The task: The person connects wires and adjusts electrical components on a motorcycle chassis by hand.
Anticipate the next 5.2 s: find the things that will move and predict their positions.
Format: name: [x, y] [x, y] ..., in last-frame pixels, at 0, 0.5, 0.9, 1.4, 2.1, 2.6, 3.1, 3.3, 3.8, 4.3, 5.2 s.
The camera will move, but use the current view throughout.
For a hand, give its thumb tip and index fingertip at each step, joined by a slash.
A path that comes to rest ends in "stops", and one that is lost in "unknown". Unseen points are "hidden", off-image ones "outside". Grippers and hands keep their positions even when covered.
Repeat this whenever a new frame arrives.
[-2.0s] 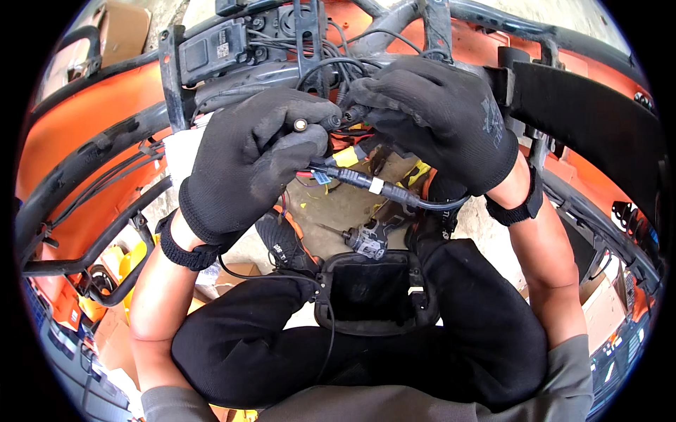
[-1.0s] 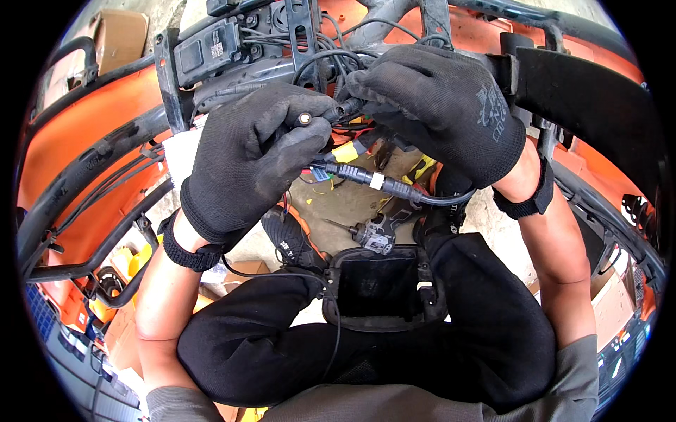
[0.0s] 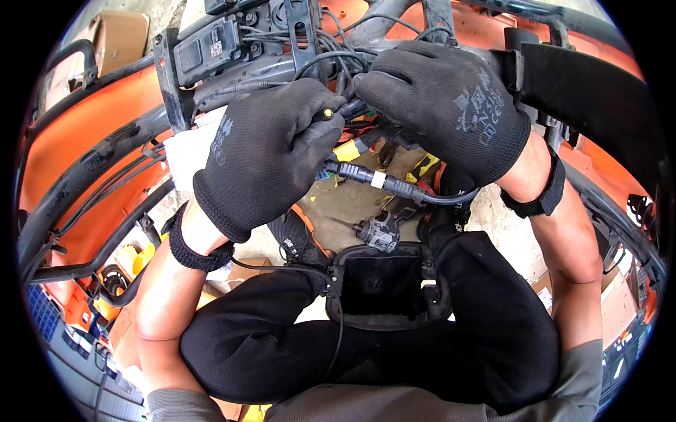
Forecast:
yellow-tipped marker pen: [326, 113] [321, 111] [326, 110] [335, 101] [319, 99] [325, 97] [310, 90] [272, 85] hidden hidden hidden
silver controller box: [188, 156] [188, 156] [188, 156] [188, 156] [188, 156] [188, 156] [188, 156] [188, 156] [188, 156] [222, 154] [219, 197]
left hand: [338, 127]/[336, 116] [335, 128]/[336, 116] [332, 125]/[343, 111] [337, 122]/[338, 111] [328, 116]/[339, 108] [337, 117]/[334, 116] [316, 109]/[327, 95] [287, 100]/[299, 89] [195, 71]/[223, 55] [253, 171]/[264, 116] [233, 155]/[221, 106]
right hand: [392, 109]/[356, 84] [391, 109]/[359, 87] [388, 112]/[357, 85] [396, 115]/[355, 86] [381, 107]/[351, 82] [375, 112]/[342, 87] [396, 101]/[359, 68] [400, 105]/[366, 78] [449, 129]/[431, 98] [477, 192]/[478, 154] [508, 190]/[513, 172]

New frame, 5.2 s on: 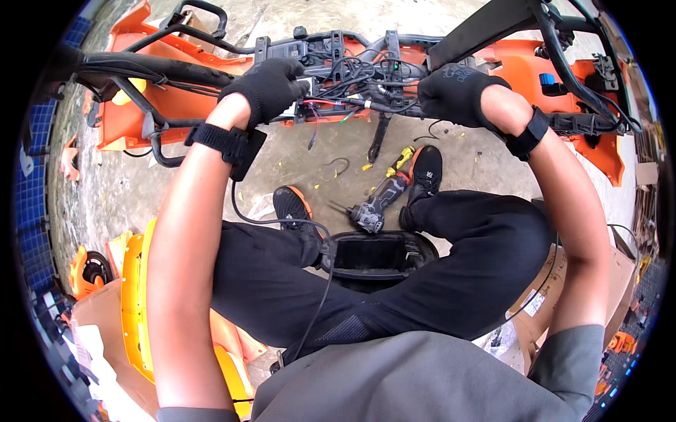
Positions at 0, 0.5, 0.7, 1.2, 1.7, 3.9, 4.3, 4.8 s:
yellow-tipped marker pen: hidden hidden hidden hidden [317, 69] [329, 90] hidden hidden
silver controller box: [289, 102] [290, 101] [292, 98] [274, 96] [264, 88] [276, 83] [277, 90] [278, 90]
left hand: [303, 86]/[298, 72] [285, 100]/[283, 85] [297, 95]/[294, 83] [339, 98]/[338, 78] [320, 79]/[321, 82] [331, 98]/[337, 90] [342, 116]/[343, 108] [344, 119]/[346, 109]
right hand: [432, 105]/[434, 101] [398, 178]/[399, 167] [390, 188]/[389, 177] [365, 209]/[364, 203] [365, 209]/[366, 201] [372, 212]/[372, 203] stops

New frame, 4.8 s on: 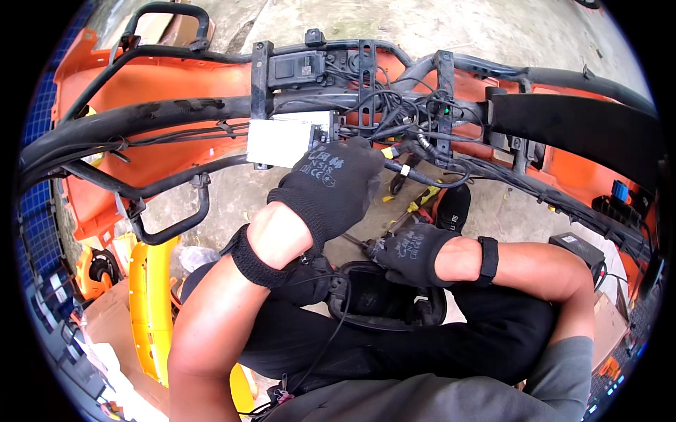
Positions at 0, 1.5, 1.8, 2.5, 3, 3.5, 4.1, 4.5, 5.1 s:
left hand: [370, 182]/[372, 168] [353, 171]/[369, 158] [354, 175]/[372, 160] [353, 175]/[371, 160] [354, 177]/[371, 160] [359, 181]/[374, 161] [360, 182]/[374, 164] [358, 181]/[371, 163] [365, 183]/[374, 165]

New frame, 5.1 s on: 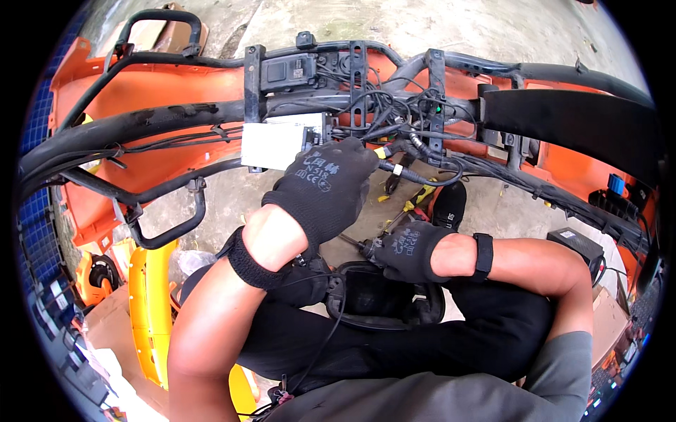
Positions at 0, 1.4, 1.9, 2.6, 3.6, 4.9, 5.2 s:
thick black cable with white label: [397, 169] [394, 169] [412, 122] [427, 106] [413, 116] [410, 136] [411, 143]
left hand: [359, 183]/[368, 165] [338, 173]/[355, 134] [348, 135]/[356, 105] [356, 114]/[372, 94] [339, 127]/[353, 94] [336, 144]/[352, 112] [362, 152]/[368, 115]
right hand: [389, 268]/[390, 259] [377, 234]/[379, 211] [384, 245]/[384, 226] [395, 183]/[400, 137] [384, 178]/[391, 140] [390, 167]/[376, 148] [391, 169]/[376, 150]

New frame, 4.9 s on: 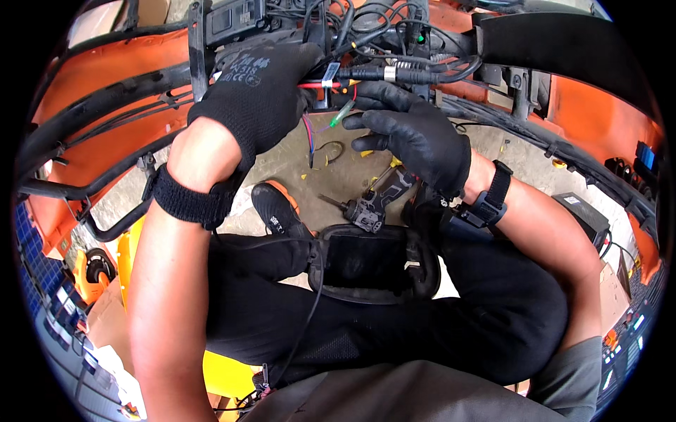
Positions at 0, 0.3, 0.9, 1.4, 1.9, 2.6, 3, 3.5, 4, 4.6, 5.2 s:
yellow-tipped marker pen: hidden hidden [334, 47] [308, 17] [323, 20] [347, 78] [347, 83] [346, 89] [346, 95] [345, 83] [343, 71]
thick black cable with white label: [390, 74] [389, 80] [373, 54] [353, 20] [370, 26] [388, 90] [393, 122] [396, 113] [393, 100] [392, 97] [393, 107]
thin black cable with green plug: [420, 38] [420, 38] [420, 38] hidden hidden hidden hidden hidden hidden hidden [365, 13]
left hand: [296, 90]/[313, 51] [324, 95]/[331, 50] [314, 70]/[327, 53] [304, 46]/[312, 21] [308, 45]/[316, 22] [323, 99]/[334, 69] [328, 119]/[335, 93] [328, 114]/[333, 91] [328, 113]/[334, 89] [326, 112]/[331, 86] [329, 91]/[327, 88]
right hand: [364, 112]/[349, 91] [366, 114]/[348, 94] [350, 142]/[341, 103] [355, 164]/[350, 102] [380, 140]/[371, 121] [444, 90]/[435, 65] [457, 137]/[431, 94] [437, 58]/[428, 27] [380, 3]/[390, 3] outside outside/[341, 1]

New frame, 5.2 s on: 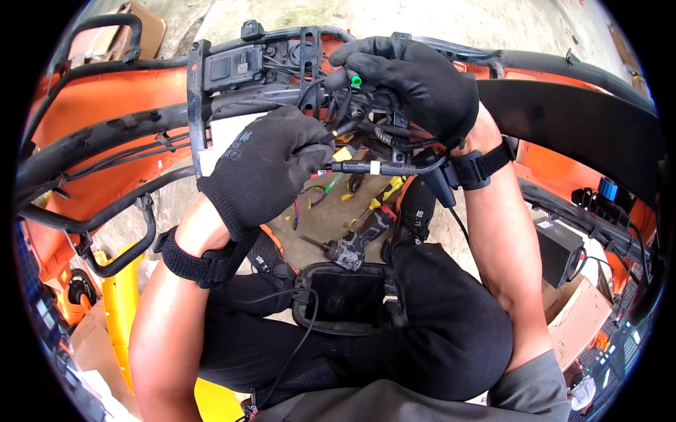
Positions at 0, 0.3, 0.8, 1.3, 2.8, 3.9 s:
silver controller box: [214, 161] [214, 160] [213, 158] [215, 160] [214, 164] [231, 173]
thick black cable with white label: [375, 168] [374, 168] [375, 169] [374, 172] [378, 162] [383, 180]
thin black cable with green plug: [356, 80] [354, 82] [355, 83] [386, 56] [402, 40] [394, 81]
left hand: [320, 153]/[318, 149] [319, 154]/[317, 147] [311, 157]/[327, 148] [307, 163]/[319, 152] [294, 150]/[304, 132] [313, 182]/[323, 170]
right hand: [353, 67]/[334, 64] [349, 64]/[340, 69] [351, 62]/[340, 69] [393, 46]/[367, 40] [408, 49]/[403, 48] [403, 80]/[405, 74]

